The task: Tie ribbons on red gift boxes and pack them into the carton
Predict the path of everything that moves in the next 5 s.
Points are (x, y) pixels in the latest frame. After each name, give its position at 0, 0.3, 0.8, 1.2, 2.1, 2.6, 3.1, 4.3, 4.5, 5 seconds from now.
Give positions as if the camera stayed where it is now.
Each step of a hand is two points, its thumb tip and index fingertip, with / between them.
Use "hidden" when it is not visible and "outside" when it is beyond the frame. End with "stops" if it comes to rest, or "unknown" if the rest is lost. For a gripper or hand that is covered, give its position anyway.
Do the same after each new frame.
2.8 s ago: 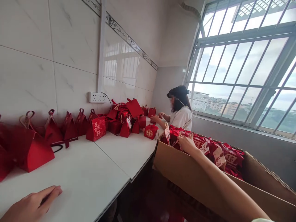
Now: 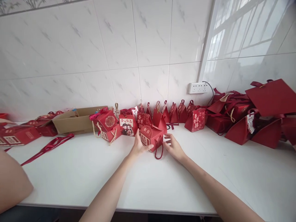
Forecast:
red gift box with gold panel and dark red cord handle: (152, 138) (153, 134) (152, 133) (124, 135) (63, 149) (59, 149) (59, 149) hidden hidden hidden
red gift box with ribbon bow and gold rope handles: (107, 120) (107, 120) (107, 120) (107, 120) (107, 120) (107, 120) (107, 120) (162, 138) (166, 143) (160, 142)
left hand: (152, 144)/(138, 128) (153, 146)/(140, 128) (152, 147)/(136, 128) (121, 142)/(105, 130) (68, 155)/(61, 155) (80, 157)/(69, 152) (79, 158)/(70, 150) (158, 136)/(159, 128) (161, 141)/(162, 136) (151, 131)/(155, 128)
right hand: (164, 142)/(164, 136) (165, 143)/(163, 135) (166, 142)/(165, 137) (168, 141)/(167, 143) (166, 146)/(166, 149) (166, 146)/(166, 149) (166, 146)/(166, 149) (178, 128)/(170, 136) (179, 128)/(170, 137) (172, 133)/(168, 132)

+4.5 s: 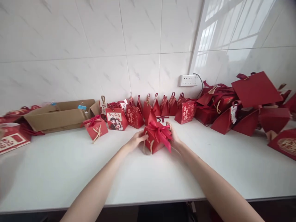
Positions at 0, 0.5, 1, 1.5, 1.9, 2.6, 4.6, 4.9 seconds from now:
red gift box with ribbon bow and gold rope handles: (156, 137) (151, 136) (153, 137) (151, 133) (147, 133) (151, 132) stops
left hand: (150, 135)/(151, 131) (140, 125)/(144, 123) (143, 131)/(142, 125) (143, 129)/(142, 133) (139, 127)/(140, 129) (142, 129)/(142, 132) (148, 131)/(141, 122) (150, 131)/(144, 125)
right hand: (168, 121)/(160, 130) (161, 126)/(157, 126) (159, 128)/(157, 128) (160, 126)/(162, 126) (151, 141)/(155, 132) (156, 130)/(160, 131) (158, 127)/(162, 132) (159, 129)/(163, 135)

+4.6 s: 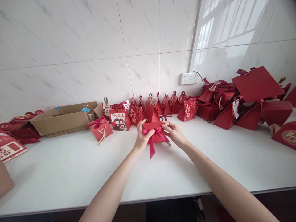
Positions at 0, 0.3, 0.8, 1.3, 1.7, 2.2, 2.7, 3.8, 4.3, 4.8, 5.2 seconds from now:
left hand: (152, 129)/(145, 121) (155, 129)/(148, 123) (158, 133)/(149, 125) (157, 131)/(149, 125) (152, 128)/(148, 124) (145, 128)/(146, 132) (148, 126)/(146, 131) stops
right hand: (163, 124)/(166, 130) (164, 127)/(167, 133) (166, 140)/(171, 147) (169, 144)/(175, 149) (155, 126)/(164, 129) (161, 128)/(166, 131) (161, 128)/(167, 131) (163, 127)/(168, 131) (164, 124)/(166, 131) (161, 131)/(166, 130) (162, 127)/(166, 130)

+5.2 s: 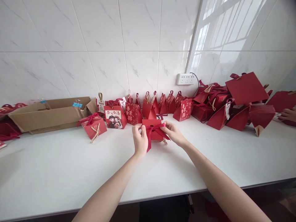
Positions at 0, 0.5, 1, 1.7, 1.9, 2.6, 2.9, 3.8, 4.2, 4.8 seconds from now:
right hand: (160, 125)/(163, 129) (160, 124)/(163, 130) (162, 124)/(164, 128) (163, 127)/(164, 127) (163, 125)/(164, 126) (165, 128)/(166, 125) (162, 128)/(164, 124) (165, 127)/(168, 125) (163, 125)/(168, 130) (164, 124)/(169, 127)

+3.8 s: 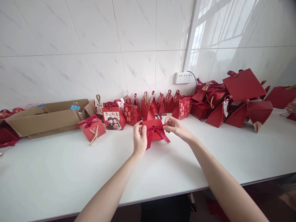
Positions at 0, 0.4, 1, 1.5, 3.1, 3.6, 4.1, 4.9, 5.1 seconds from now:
red gift box with ribbon bow and gold rope handles: (153, 131) (153, 131) (153, 130) (153, 130) (152, 128) (152, 128) (166, 113) (163, 128) (161, 133)
left hand: (145, 125)/(145, 128) (144, 125)/(145, 127) (143, 126)/(145, 126) (144, 125)/(145, 126) (170, 128)/(154, 121) unknown
right hand: (163, 127)/(166, 125) (161, 125)/(166, 130) (162, 124)/(167, 127) (163, 120)/(166, 119) (162, 144)/(157, 112) (161, 145)/(155, 113) (177, 115)/(167, 114) (176, 126)/(166, 123) (175, 130)/(163, 121)

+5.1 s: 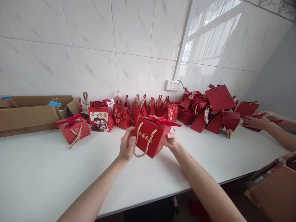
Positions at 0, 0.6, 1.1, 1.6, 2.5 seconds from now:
red gift box with ribbon bow and gold rope handles: (151, 136) (144, 131) (145, 131) (142, 132) (143, 134)
left hand: (136, 136)/(140, 129) (136, 129)/(134, 122) (136, 128)/(135, 125) (128, 125)/(131, 128) (135, 128)/(133, 132)
right hand: (164, 134)/(153, 125) (149, 142)/(151, 116) (155, 123)/(146, 133) (149, 143)/(146, 123) (152, 126)/(155, 134)

